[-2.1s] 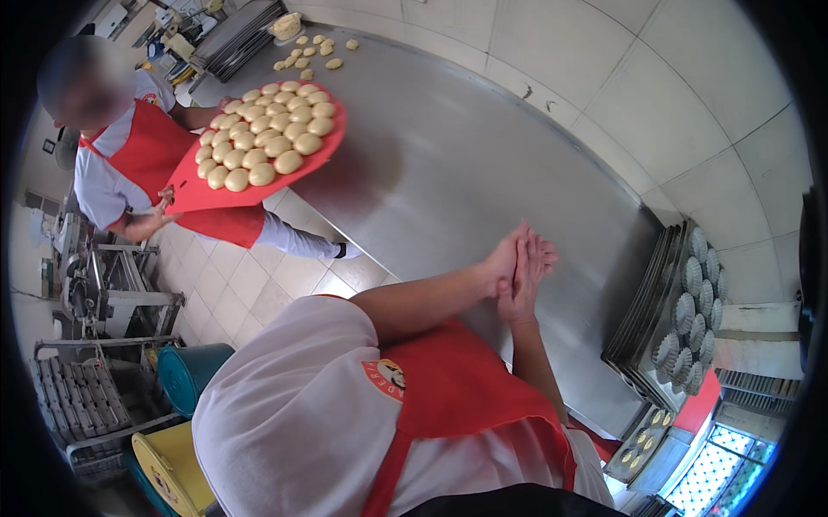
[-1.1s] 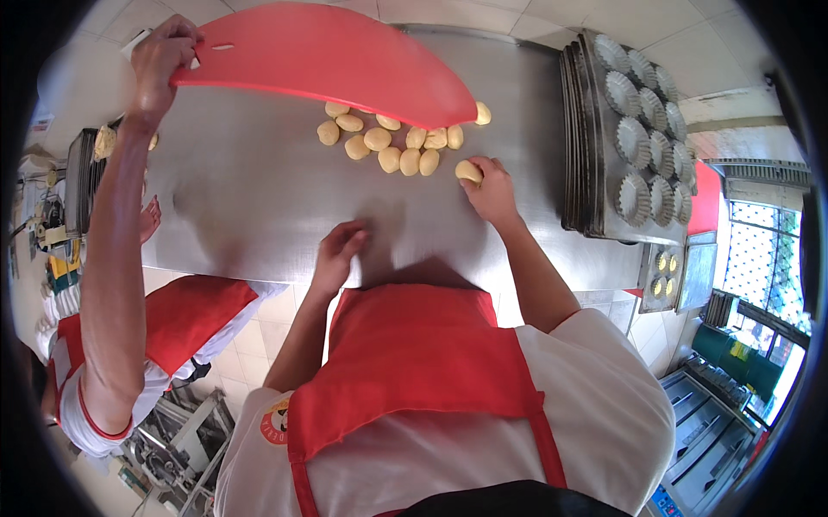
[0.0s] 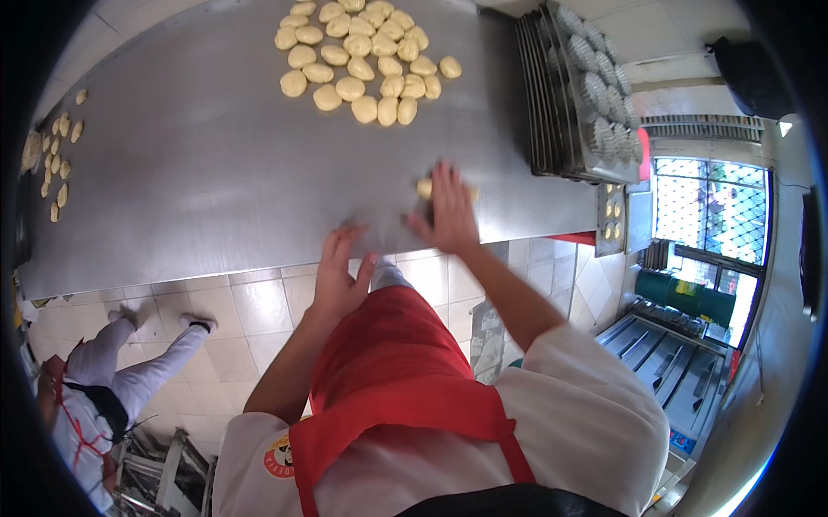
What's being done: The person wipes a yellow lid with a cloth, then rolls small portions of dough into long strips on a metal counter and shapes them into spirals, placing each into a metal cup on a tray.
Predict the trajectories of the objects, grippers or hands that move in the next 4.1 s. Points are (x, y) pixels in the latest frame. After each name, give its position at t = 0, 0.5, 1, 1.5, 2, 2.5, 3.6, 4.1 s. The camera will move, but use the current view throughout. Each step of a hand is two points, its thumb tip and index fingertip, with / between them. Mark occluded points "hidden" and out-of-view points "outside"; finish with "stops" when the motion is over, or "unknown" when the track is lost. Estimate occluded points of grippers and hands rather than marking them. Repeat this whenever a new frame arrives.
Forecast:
yellow dough piece: (446, 191) (450, 158) (427, 161) (431, 181) (434, 195) (431, 215) (532, 257) (593, 148)
left hand: (372, 256)/(363, 226) (435, 239)/(430, 199) (441, 127)/(418, 92) (414, 160)/(390, 127) (410, 189)/(392, 154) (376, 243)/(371, 219) (540, 239)/(539, 239) (420, 146)/(435, 121)
right hand: (410, 213)/(443, 166) (419, 147)/(456, 115) (438, 138)/(457, 104) (438, 157)/(458, 120) (447, 185)/(458, 148) (485, 216)/(485, 200) (551, 257)/(538, 239) (598, 147)/(597, 137)

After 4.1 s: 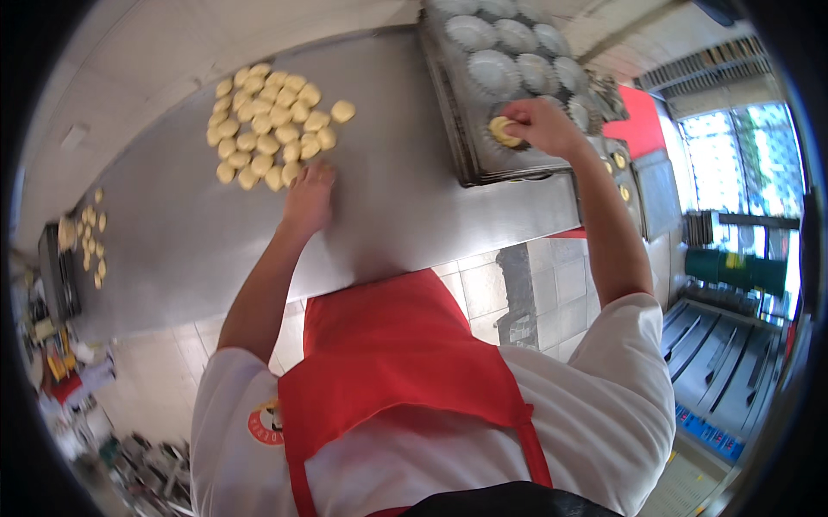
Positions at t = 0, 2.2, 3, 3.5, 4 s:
yellow dough piece: (318, 165) (313, 231) (320, 263) (301, 295) (272, 343)
left hand: (330, 192)/(336, 165) (311, 228)/(292, 195) (287, 284)/(281, 260) (287, 270)/(294, 264) (278, 327)/(269, 313)

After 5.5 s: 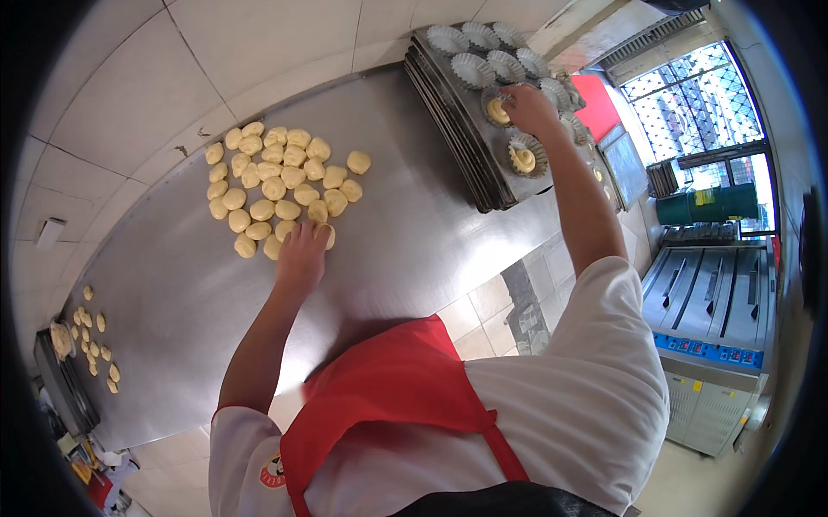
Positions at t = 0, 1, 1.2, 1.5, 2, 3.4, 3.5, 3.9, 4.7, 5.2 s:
yellow dough piece: (325, 237) (374, 230) (370, 261) (376, 259) (375, 298) (393, 350) (399, 369) (403, 389) (554, 136) (549, 141)
yellow dough piece: (305, 243) (305, 243) (305, 243) (305, 243) (305, 243) (305, 243) (305, 243) (305, 243) (310, 242) (370, 287)
left hand: (317, 253)/(322, 231) (323, 329)/(311, 303) (320, 328)/(307, 301) (323, 327)/(310, 299) (402, 262)/(374, 236) (365, 328)/(355, 313) (392, 338)/(382, 328) (400, 370)/(402, 360) (315, 250)/(314, 226) (363, 279)/(360, 268)
right hand: (500, 104)/(499, 90) (359, 207)/(399, 172) (357, 268)/(386, 225) (364, 242)/(385, 200) (388, 278)/(389, 244) (433, 359)/(425, 356) (423, 367)/(414, 366) (412, 380)/(406, 369) (555, 133)/(554, 125) (380, 291)/(379, 258)

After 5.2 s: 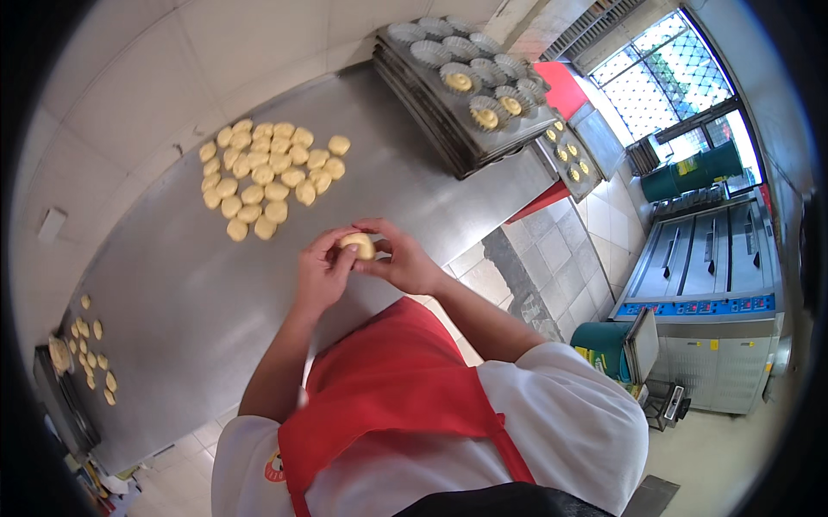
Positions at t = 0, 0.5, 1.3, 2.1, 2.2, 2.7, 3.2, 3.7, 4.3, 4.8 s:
yellow dough piece: (357, 247) (356, 251) (354, 256) (389, 281) (389, 279) (408, 341) (406, 295) (536, 94) stops
yellow dough piece: (265, 227) (265, 227) (265, 227) (265, 227) (265, 227) (265, 227) (265, 227) (267, 227) (353, 259) (366, 268)
left hand: (350, 246)/(347, 236) (328, 331)/(310, 312) (372, 230)/(352, 202) (373, 315)/(357, 289) (351, 318)/(345, 300) (408, 333)/(394, 323) (398, 292)/(394, 269) (279, 230)/(261, 209) (345, 266)/(338, 246) (333, 323)/(319, 302)
right hand: (368, 254)/(364, 222) (345, 233)/(369, 195) (372, 227)/(367, 195) (428, 272)/(413, 254) (441, 259)/(433, 248) (454, 306)/(441, 303) (425, 287)/(413, 274) (535, 93)/(535, 86) (371, 249)/(365, 231) (350, 265)/(366, 221)

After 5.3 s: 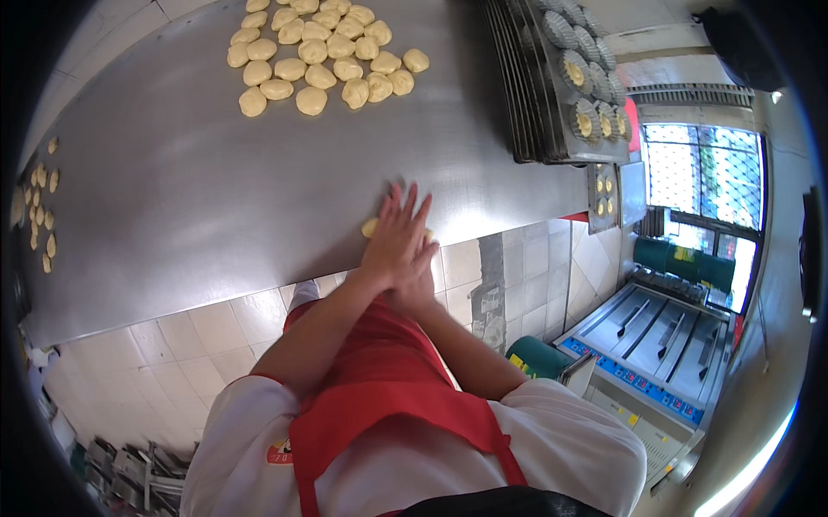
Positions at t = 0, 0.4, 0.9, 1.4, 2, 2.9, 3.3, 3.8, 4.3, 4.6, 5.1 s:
yellow dough piece: (396, 231) (391, 208) (389, 188) (393, 175) (370, 322) (472, 193) (573, 35) (563, 34) stops
yellow dough piece: (310, 101) (310, 101) (310, 101) (310, 101) (310, 101) (310, 101) (317, 92) (362, 131) (378, 228) (396, 146) (405, 141)
left hand: (435, 237)/(428, 190) (396, 222)/(401, 183) (378, 189)/(373, 149) (363, 156)/(342, 116) (366, 257)/(362, 239) (480, 182)/(479, 171) (353, 118)/(345, 88) (351, 143)/(348, 118) (334, 232)/(331, 208) (330, 239)/(323, 212) (346, 235)/(335, 202)
right hand: (377, 245)/(401, 204) (405, 215)/(408, 174) (406, 177)/(422, 139) (422, 161)/(439, 128) (433, 324)/(427, 321) (492, 198)/(481, 178) (576, 37)/(573, 29) (463, 134)/(466, 104) (363, 248)/(389, 203) (384, 135)/(429, 102) (393, 117)/(431, 85)

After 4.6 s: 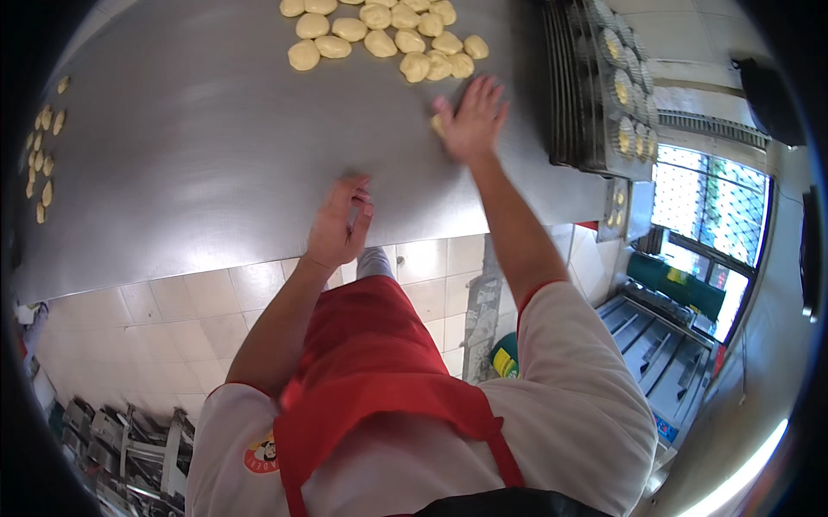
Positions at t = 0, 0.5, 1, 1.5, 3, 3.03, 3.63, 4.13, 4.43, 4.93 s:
yellow dough piece: (442, 125) (452, 122) (450, 151) (439, 161) (486, 275) (490, 268) (640, 100) stops
yellow dough piece: (414, 66) (414, 66) (414, 66) (414, 66) (414, 66) (414, 66) (417, 71) (484, 136) (444, 202) (462, 134)
left hand: (371, 209)/(366, 181) (391, 208)/(382, 173) (455, 118)/(441, 77) (418, 127)/(399, 87) (475, 268)/(486, 231) (478, 261)/(488, 226) (428, 87)/(426, 57) (473, 138)/(475, 118) (407, 209)/(411, 185) (347, 205)/(341, 172)
right hand: (431, 113)/(478, 88) (443, 97)/(483, 72) (458, 119)/(483, 90) (460, 131)/(489, 101) (516, 270)/(504, 250) (518, 265)/(502, 244) (643, 99)/(642, 92) (530, 143)/(532, 125) (455, 212)/(460, 186) (456, 111)/(500, 93)

